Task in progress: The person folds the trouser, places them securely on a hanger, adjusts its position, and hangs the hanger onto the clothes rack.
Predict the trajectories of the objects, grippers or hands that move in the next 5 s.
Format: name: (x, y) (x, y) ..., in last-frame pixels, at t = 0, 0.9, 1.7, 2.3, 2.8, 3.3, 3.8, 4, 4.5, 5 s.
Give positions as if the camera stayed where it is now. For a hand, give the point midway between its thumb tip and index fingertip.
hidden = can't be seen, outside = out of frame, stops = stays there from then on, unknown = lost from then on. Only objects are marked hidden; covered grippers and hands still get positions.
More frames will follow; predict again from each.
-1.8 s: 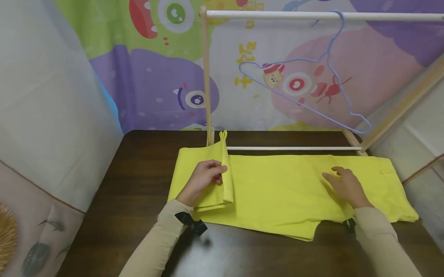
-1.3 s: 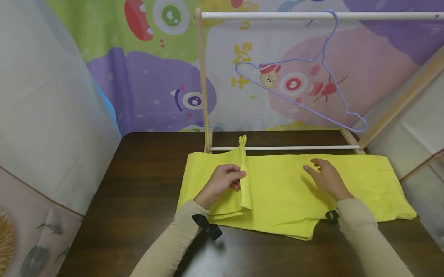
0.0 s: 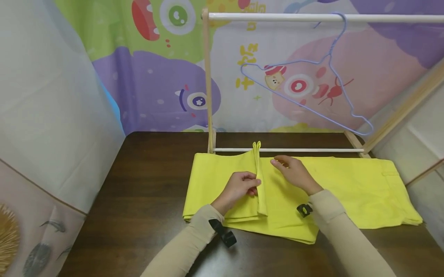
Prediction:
yellow trousers: (293, 196) (294, 195) (291, 195) (289, 194) stops
left hand: (257, 178) (259, 181) (262, 183) (261, 187) (257, 198) (234, 200) (211, 201) (199, 199) (193, 201) (190, 201)
right hand: (268, 158) (255, 163) (259, 171) (257, 168) (258, 161) (267, 160) (271, 159) (274, 159) stops

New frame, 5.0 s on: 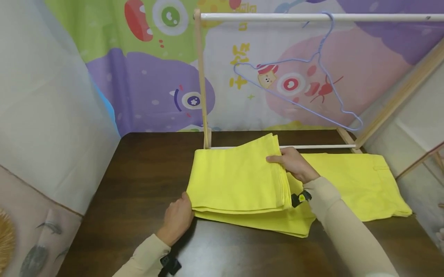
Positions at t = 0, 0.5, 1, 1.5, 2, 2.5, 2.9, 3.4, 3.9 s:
yellow trousers: (282, 188) (255, 191) (242, 193) (243, 193) (248, 192) (254, 192) (257, 191) (264, 191) (267, 192)
left hand: (187, 199) (156, 200) (146, 206) (147, 206) (152, 207) (162, 203) (171, 205) (181, 202) (186, 206)
right hand: (268, 159) (241, 158) (222, 161) (227, 160) (245, 157) (263, 156) (279, 155) (288, 155) (303, 160)

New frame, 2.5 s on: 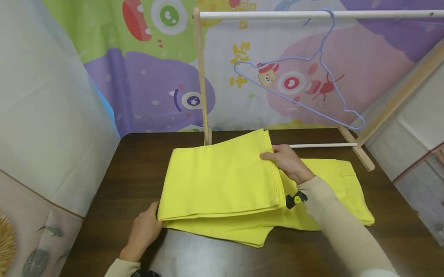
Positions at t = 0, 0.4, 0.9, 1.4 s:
yellow trousers: (255, 192) (259, 191) (266, 191) (269, 193)
left hand: (163, 205) (172, 206) (182, 203) (187, 207)
right hand: (264, 156) (280, 155) (290, 155) (304, 159)

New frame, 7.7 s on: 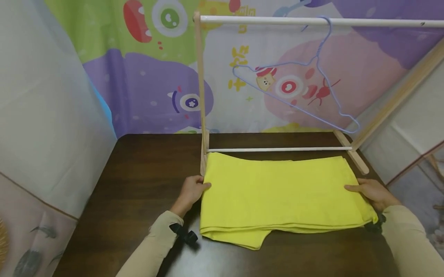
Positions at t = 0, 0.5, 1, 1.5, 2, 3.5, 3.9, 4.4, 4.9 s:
yellow trousers: (280, 197) (272, 195) (255, 190) (245, 190) stops
left hand: (208, 180) (198, 177) (183, 174) (175, 178) (178, 193) (175, 202) (177, 170) (178, 164) (180, 159)
right hand: (337, 181) (331, 172) (315, 166) (303, 168) (309, 184) (309, 193) (302, 168) (300, 161) (297, 161)

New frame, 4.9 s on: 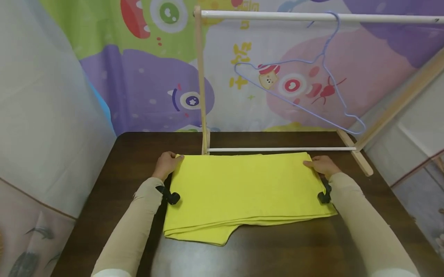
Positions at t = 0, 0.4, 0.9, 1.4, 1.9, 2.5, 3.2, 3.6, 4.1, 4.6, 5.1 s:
left hand: (180, 158) (180, 162) (175, 178) (175, 184) stops
right hand: (300, 161) (302, 161) (305, 174) (307, 178) (309, 173) (306, 154) (304, 133) (314, 105) (325, 79) (315, 62) unknown

